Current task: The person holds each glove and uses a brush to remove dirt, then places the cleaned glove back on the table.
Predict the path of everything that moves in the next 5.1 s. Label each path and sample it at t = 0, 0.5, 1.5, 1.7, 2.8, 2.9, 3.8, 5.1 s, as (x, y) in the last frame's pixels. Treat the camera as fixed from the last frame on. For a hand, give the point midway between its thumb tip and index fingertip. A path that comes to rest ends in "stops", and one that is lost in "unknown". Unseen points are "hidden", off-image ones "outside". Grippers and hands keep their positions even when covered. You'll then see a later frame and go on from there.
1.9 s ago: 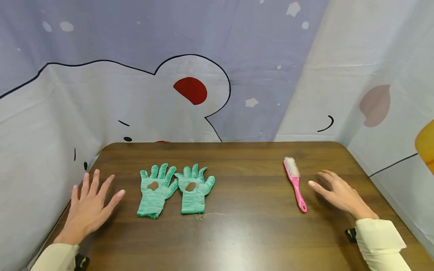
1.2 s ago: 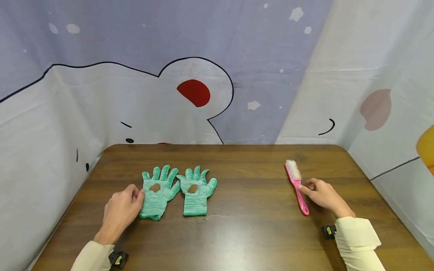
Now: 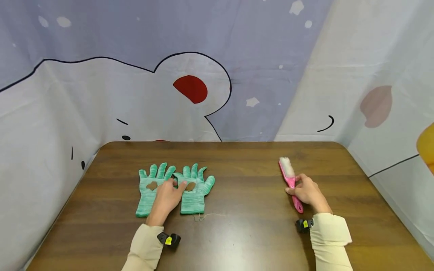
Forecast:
green knit glove: (194, 190) (195, 190) (200, 184) (208, 176) (217, 160) (218, 159) (222, 165) (221, 168)
pink brush with white bristles: (291, 183) (280, 183) (258, 173) (252, 161) (234, 165) (236, 166) (246, 162) (243, 163)
brown dirt patch: (191, 187) (191, 185) (200, 176) (207, 166) hidden hidden hidden (222, 160)
left hand: (183, 183) (187, 182) (195, 176) (202, 162) (219, 160) (221, 161) (221, 159) (219, 162)
right hand: (290, 185) (279, 186) (257, 175) (252, 166) (231, 168) (232, 165) (240, 159) (240, 158)

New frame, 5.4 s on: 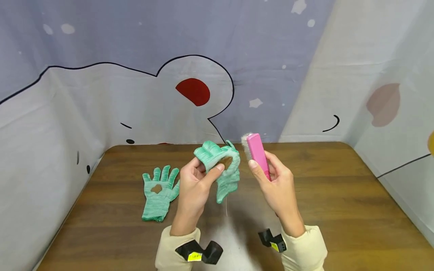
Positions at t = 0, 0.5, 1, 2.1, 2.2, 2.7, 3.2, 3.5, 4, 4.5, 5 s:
pink brush with white bristles: (259, 161) (239, 169) (246, 167) (240, 169) (239, 169) (248, 166) (260, 163) (246, 167) (240, 169) (245, 166) (254, 163)
right hand: (253, 157) (233, 168) (240, 164) (234, 168) (233, 168) (243, 161) (253, 158) (241, 163) (234, 165) (240, 161) (250, 158)

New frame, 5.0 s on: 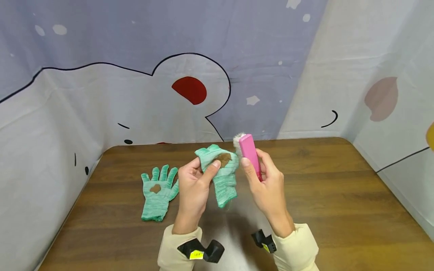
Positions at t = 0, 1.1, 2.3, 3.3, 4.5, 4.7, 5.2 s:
pink brush with white bristles: (251, 161) (242, 166) (237, 169) (253, 161) (250, 162) (255, 160) (242, 165)
right hand: (247, 156) (237, 161) (232, 167) (247, 157) (245, 156) (250, 155) (238, 162)

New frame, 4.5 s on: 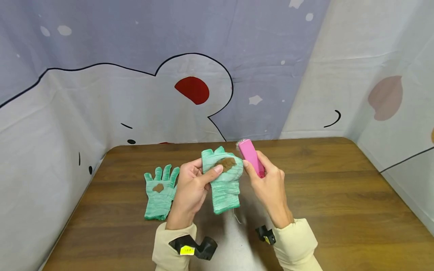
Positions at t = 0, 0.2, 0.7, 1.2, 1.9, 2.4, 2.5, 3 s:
green knit glove: (224, 175) (222, 172) (220, 171) (216, 171) (212, 167) (213, 167) (213, 167) hidden
pink brush with white bristles: (252, 161) (257, 159) (244, 165) (236, 168) (252, 161) (245, 163) (242, 164) hidden
brown dirt patch: (227, 163) (224, 160) (222, 162) (217, 159) (210, 154) (213, 155) (213, 155) hidden
left hand: (222, 162) (220, 161) (222, 161) (217, 157) (207, 154) stops
right hand: (247, 156) (252, 154) (240, 161) (230, 166) (247, 157) (240, 160) (238, 162) unknown

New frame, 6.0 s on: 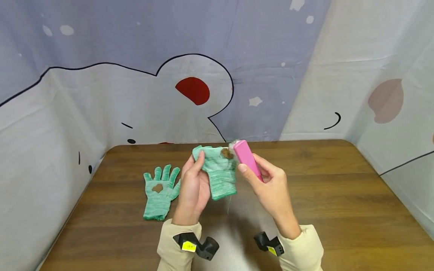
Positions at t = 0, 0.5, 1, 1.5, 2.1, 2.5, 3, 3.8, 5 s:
pink brush with white bristles: (248, 163) (240, 166) (245, 164) (246, 163) (244, 165) (253, 163) (258, 161) (242, 165) (239, 170)
brown dirt patch: (227, 154) (223, 155) (227, 151) (227, 151) (254, 149) (272, 147) (297, 145) stops
left hand: (205, 149) (204, 150) (198, 150) (201, 152) (201, 154) (204, 157) (206, 154) (217, 157) (225, 167)
right hand: (242, 161) (235, 164) (240, 162) (242, 162) (240, 162) (250, 159) (253, 157) (237, 163) (234, 170)

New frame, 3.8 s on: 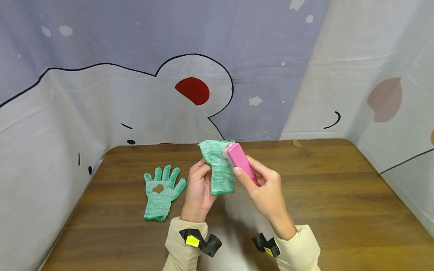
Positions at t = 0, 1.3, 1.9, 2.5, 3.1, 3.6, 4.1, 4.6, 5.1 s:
green knit glove: (219, 164) (218, 170) (207, 167) (219, 171) (226, 171) (226, 171) (224, 175) (221, 170) (218, 168)
pink brush with white bristles: (242, 165) (239, 170) (242, 171) (248, 167) (245, 166) (246, 164) (262, 162) (246, 164) (238, 166)
left hand: (217, 158) (225, 167) (213, 159) (218, 166) (230, 166) (228, 163) (222, 161) (222, 158) (219, 156)
right hand: (238, 163) (234, 170) (237, 172) (242, 171) (242, 166) (242, 166) (258, 164) (242, 165) (234, 167)

